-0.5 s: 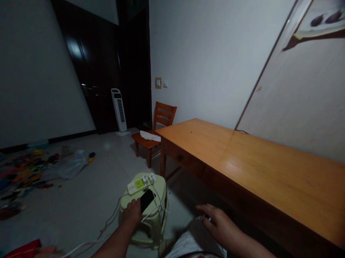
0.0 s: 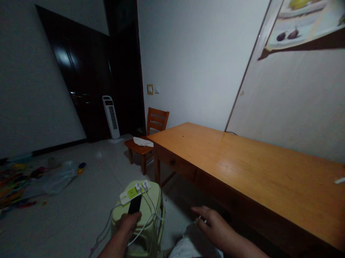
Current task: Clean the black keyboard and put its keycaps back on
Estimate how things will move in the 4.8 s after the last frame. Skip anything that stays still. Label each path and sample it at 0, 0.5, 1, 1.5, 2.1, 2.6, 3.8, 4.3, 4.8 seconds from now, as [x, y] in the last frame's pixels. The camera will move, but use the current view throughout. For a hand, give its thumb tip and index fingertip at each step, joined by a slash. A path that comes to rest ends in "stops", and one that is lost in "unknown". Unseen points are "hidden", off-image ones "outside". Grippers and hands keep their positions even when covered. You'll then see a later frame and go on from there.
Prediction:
black smartphone: [148, 203] [162, 190] [220, 188] [231, 189] [238, 195] [240, 195] [246, 191] stops
right hand: [199, 221]/[190, 212] [198, 207]/[194, 205] [220, 190]/[209, 184] [228, 189]/[219, 187] [233, 189]/[221, 187] [237, 190]/[223, 186] [243, 188]/[224, 185] [242, 190]/[224, 185] [242, 191]/[226, 185]

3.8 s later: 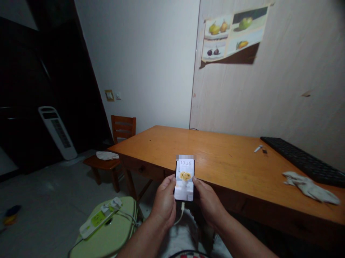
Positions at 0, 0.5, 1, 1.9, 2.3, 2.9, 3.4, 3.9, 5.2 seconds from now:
black smartphone: [184, 179] [185, 179] [186, 177] [186, 176] [191, 180] [189, 181] [190, 181] [191, 182] [197, 170]
left hand: [179, 176]/[180, 175] [180, 176]/[181, 174] [180, 174]/[182, 173] [180, 174]/[182, 172] [183, 177]/[186, 175] [183, 177]/[185, 176] [184, 178]/[186, 176] [185, 178]/[187, 176] [191, 170]/[192, 167]
right hand: [194, 177]/[184, 179] [195, 178]/[185, 178] [196, 179]/[186, 178] [194, 192]/[187, 186] [195, 181]/[192, 189] [194, 197]/[188, 186] [195, 194]/[189, 187] [194, 191]/[190, 186] [197, 157]/[204, 145]

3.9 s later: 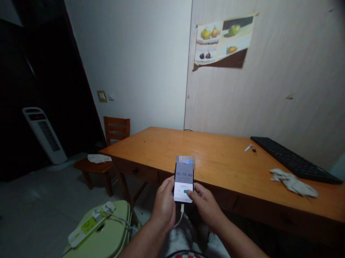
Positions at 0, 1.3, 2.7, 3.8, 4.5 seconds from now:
black smartphone: [184, 182] [190, 170] [188, 176] [189, 178] [185, 174]
left hand: [178, 179]/[180, 176] [183, 171]/[185, 167] [184, 175]/[184, 171] [185, 176]/[184, 172] [181, 173]/[180, 171]
right hand: [187, 191]/[183, 187] [190, 158]/[197, 146] [193, 175]/[192, 178] [195, 177]/[190, 176] [193, 184]/[186, 182]

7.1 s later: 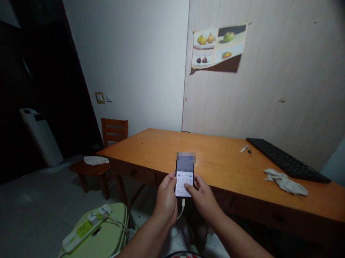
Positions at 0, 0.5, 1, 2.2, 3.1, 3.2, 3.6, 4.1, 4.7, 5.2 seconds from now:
black smartphone: [185, 177] [189, 178] [188, 178] [193, 179] [190, 180] stops
left hand: [180, 177]/[180, 173] [181, 178]/[183, 175] [183, 177]/[183, 174] [187, 181]/[188, 177] [185, 180]/[185, 176] [185, 180]/[185, 176] [186, 179]/[185, 176] [184, 177]/[183, 174] stops
right hand: [185, 184]/[186, 177] [184, 181]/[187, 177] [186, 182]/[189, 177] [191, 170]/[193, 168] [192, 175]/[191, 172] [193, 176]/[191, 174] [193, 176]/[190, 176] [192, 182]/[189, 182] stops

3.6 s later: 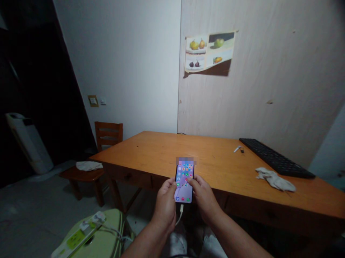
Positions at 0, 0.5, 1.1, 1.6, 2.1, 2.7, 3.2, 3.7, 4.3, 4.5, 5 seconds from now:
right hand: [187, 178]/[185, 178] [186, 183]/[184, 184] [186, 181]/[186, 184] [185, 183]/[186, 186] [186, 183]/[186, 185] [186, 183]/[185, 184] [188, 182]/[186, 186] [190, 182]/[187, 187] [190, 182]/[186, 185] [188, 185]/[185, 186] [186, 186]/[186, 183]

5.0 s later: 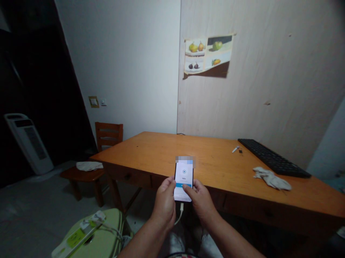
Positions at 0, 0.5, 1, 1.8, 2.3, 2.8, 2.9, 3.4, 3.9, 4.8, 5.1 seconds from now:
right hand: [184, 184]/[184, 182] [184, 185]/[184, 183] [184, 184]/[184, 182] [185, 185]/[185, 182] [190, 177]/[191, 172] [190, 168]/[198, 160] [190, 168]/[198, 159] [191, 166]/[198, 160] [194, 173]/[188, 176] [191, 180]/[186, 184] [190, 181]/[187, 183]

